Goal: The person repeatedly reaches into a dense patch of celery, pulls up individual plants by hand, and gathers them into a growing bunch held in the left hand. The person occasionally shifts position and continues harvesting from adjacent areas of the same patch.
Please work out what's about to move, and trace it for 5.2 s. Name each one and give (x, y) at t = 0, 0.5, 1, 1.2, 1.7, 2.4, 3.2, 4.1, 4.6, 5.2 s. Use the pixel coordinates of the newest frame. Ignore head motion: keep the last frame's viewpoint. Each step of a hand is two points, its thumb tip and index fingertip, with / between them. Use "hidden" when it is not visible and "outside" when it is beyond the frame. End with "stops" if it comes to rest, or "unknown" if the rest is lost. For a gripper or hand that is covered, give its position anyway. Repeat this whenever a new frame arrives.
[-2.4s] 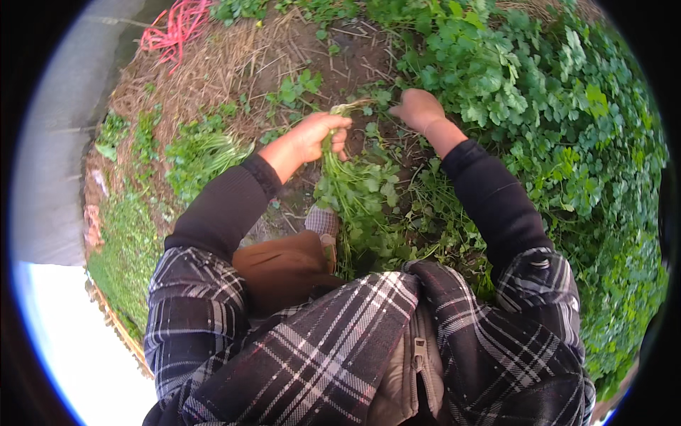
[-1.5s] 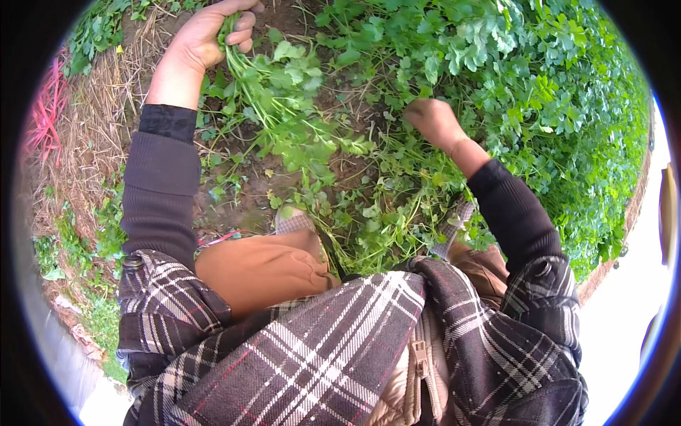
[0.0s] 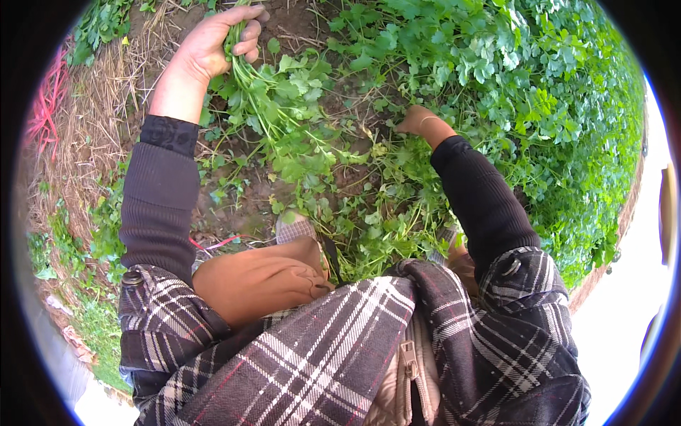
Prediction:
bunch of leafy celery: (275, 106) (287, 113) (299, 119) (290, 130) (102, 197) (246, 200) (251, 206) (272, 241) (271, 250) (244, 193)
celery plant with soil-covered root: (410, 168) (414, 173) (442, 170) (451, 168) outside (267, 192) (270, 188) (294, 214) (292, 219) (290, 154)
left hand: (259, 10)/(270, 18) (278, 9)/(286, 19) (290, 15)/(297, 25) (286, 36)/(289, 46) (39, 151)/(46, 149) (238, 133)/(224, 117) (251, 147)/(241, 130) (292, 176)/(294, 157) (289, 186)/(292, 167) (235, 121)/(228, 110)
right hand: (407, 125)/(410, 123) (412, 124)/(414, 125) (442, 129)/(442, 125) (469, 123)/(475, 111) unknown

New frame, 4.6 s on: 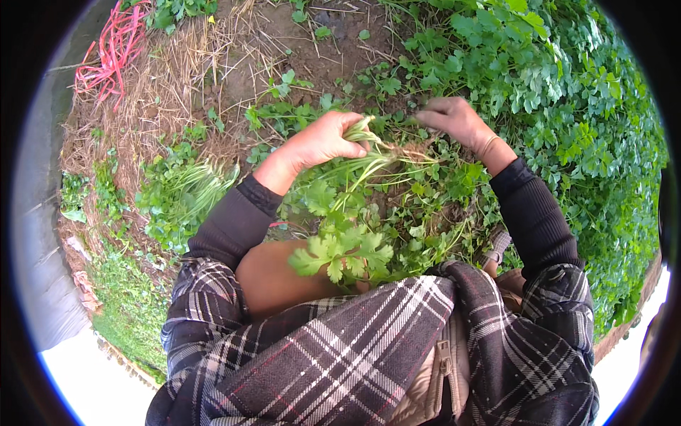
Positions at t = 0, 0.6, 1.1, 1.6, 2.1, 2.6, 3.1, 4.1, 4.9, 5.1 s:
bunch of leafy celery: (335, 202) (327, 147) (335, 164) (325, 132) (251, 127) (345, 191) (320, 206) (207, 203) (183, 177) (183, 177)
celery plant with soil-covered root: (360, 179) (371, 123) (351, 151) (338, 125) hidden hidden hidden hidden hidden hidden
left hand: (363, 152)/(368, 138) (334, 90)/(328, 83) (369, 128)/(371, 96) (322, 72)/(334, 64) (82, 122)/(109, 99) (376, 123)/(378, 128) (356, 136)/(355, 143) (206, 190)/(190, 175) (379, 77)/(372, 71) (368, 82)/(362, 79)
right hand: (424, 126)/(425, 128) (405, 103)/(406, 90) (353, 90)/(352, 85) (337, 156)/(348, 118) (428, 186)/(429, 174) (501, 50)/(436, 20) (387, 108)/(405, 105) (455, 149)/(458, 147) (438, 152)/(442, 155) (436, 148)/(433, 153)

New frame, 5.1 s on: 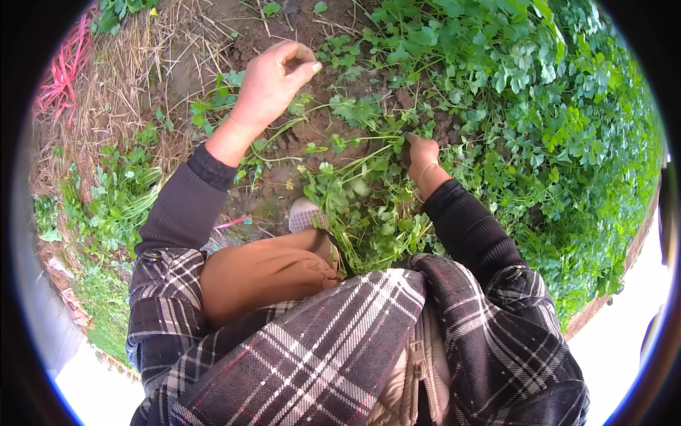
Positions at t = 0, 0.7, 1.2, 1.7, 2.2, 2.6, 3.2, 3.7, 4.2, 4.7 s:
slender celery plant: (362, 165) (361, 154) (358, 156) (395, 166) (339, 130) (357, 130) (355, 139) (345, 137) (335, 131) (327, 132)
left hand: (315, 68)/(308, 64) (322, 82)/(315, 79) (335, 72)/(327, 69) (390, 124)/(393, 77) (328, 128)/(333, 115) (355, 136)/(358, 125) (343, 151)/(344, 141) (335, 143)/(336, 136) (334, 126)/(344, 129) (331, 103)/(344, 94)
right hand: (408, 133)/(405, 138) (398, 130)/(403, 140) (407, 146)/(412, 150) (415, 86)/(419, 70) (431, 116)/(427, 134) (371, 132)/(377, 136) (436, 142)/(438, 134) (429, 159)/(427, 161) (393, 108)/(382, 87) (366, 115)/(368, 113)

